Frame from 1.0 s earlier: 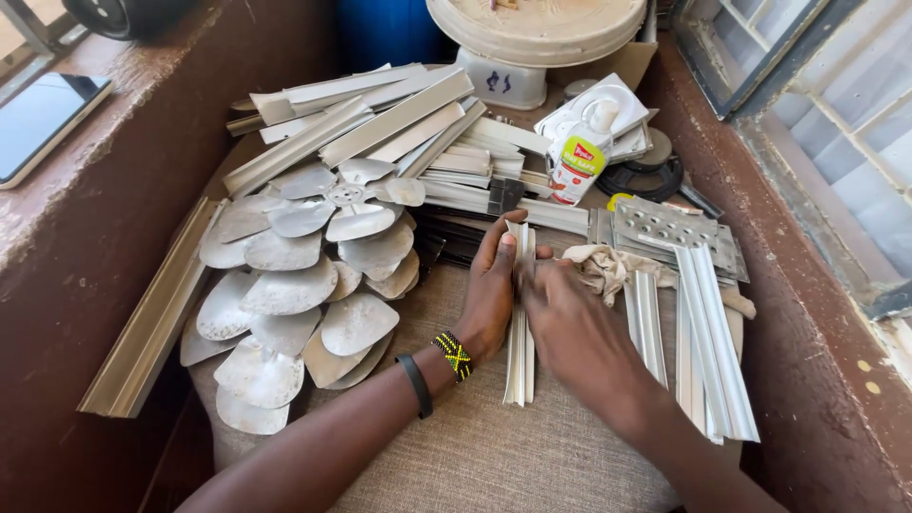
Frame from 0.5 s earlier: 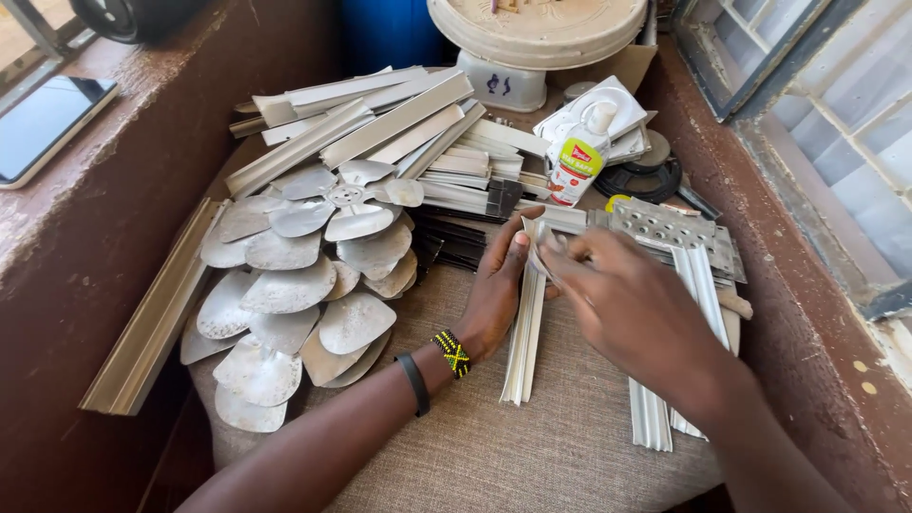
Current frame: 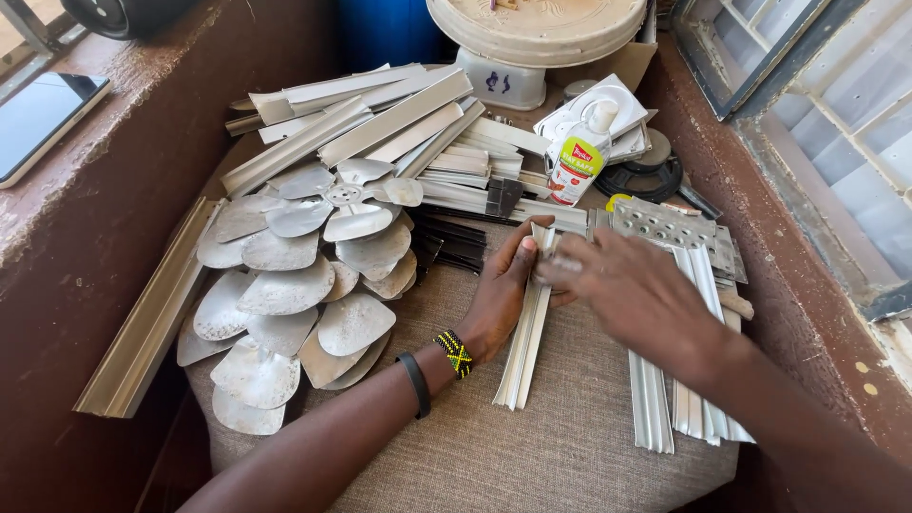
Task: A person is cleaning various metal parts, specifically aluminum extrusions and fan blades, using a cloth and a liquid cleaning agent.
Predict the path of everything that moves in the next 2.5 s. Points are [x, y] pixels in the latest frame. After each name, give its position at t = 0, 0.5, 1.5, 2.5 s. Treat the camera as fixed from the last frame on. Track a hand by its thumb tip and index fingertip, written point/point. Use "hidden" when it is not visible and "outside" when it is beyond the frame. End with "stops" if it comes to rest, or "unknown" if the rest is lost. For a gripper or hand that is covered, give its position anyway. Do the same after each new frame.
short ribbed aluminum extrusion: [529, 316] [526, 318] [516, 332] [520, 331]
small grey scrubbing pad: [557, 266] [587, 215] [547, 324] [517, 372]
left hand: [535, 236]/[561, 220] [537, 239]/[556, 216] [535, 255]/[556, 254] [539, 256]/[561, 253]
right hand: [610, 277]/[542, 268] [633, 216]/[591, 228] [551, 339]/[544, 338] [551, 373]/[502, 380]

